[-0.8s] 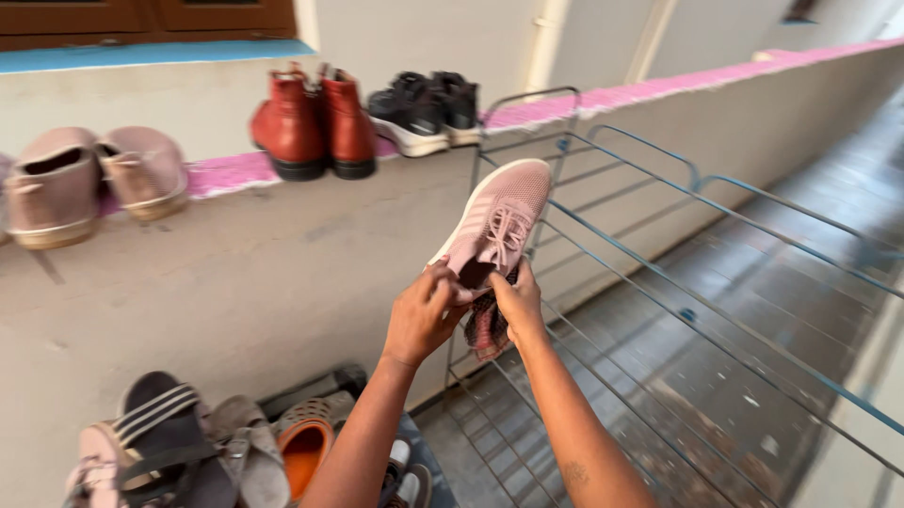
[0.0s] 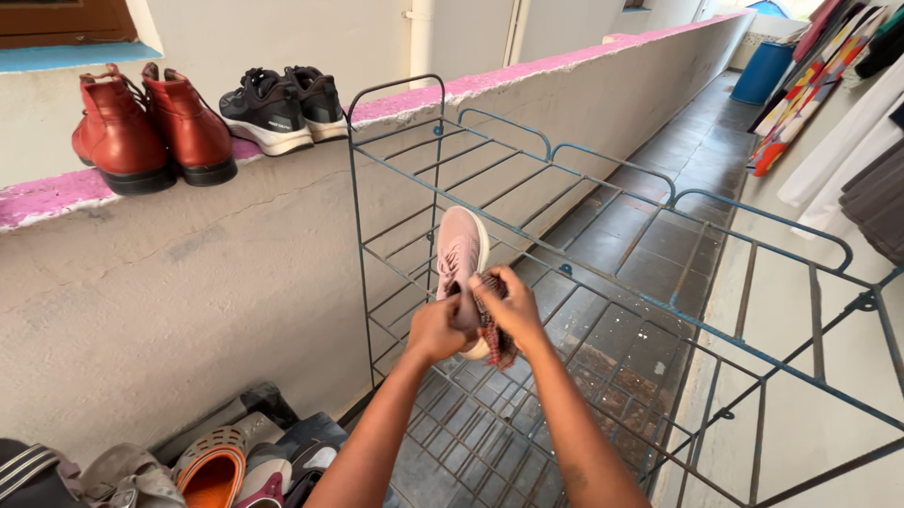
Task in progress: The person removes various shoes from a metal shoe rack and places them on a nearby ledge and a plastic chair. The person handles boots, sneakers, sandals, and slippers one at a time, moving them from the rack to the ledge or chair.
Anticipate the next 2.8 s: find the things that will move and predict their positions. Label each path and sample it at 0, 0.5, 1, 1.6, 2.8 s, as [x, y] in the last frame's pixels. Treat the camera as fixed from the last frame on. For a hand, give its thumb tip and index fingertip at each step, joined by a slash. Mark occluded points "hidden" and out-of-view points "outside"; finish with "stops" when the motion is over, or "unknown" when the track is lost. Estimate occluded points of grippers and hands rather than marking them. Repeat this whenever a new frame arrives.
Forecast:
pink sneaker with white sole: [462, 275] [469, 295] [449, 293] [444, 277] [512, 314]
dark red checked cloth: [494, 327] hidden hidden hidden [545, 394]
left hand: [480, 335]/[469, 304] [464, 296]/[472, 297] [439, 292]/[442, 290] [432, 281]/[433, 279] [507, 315]/[507, 318]
right hand: [479, 279]/[485, 275] [465, 300]/[468, 288] [460, 312]/[459, 307] [452, 324]/[452, 315] [522, 331]/[523, 332]

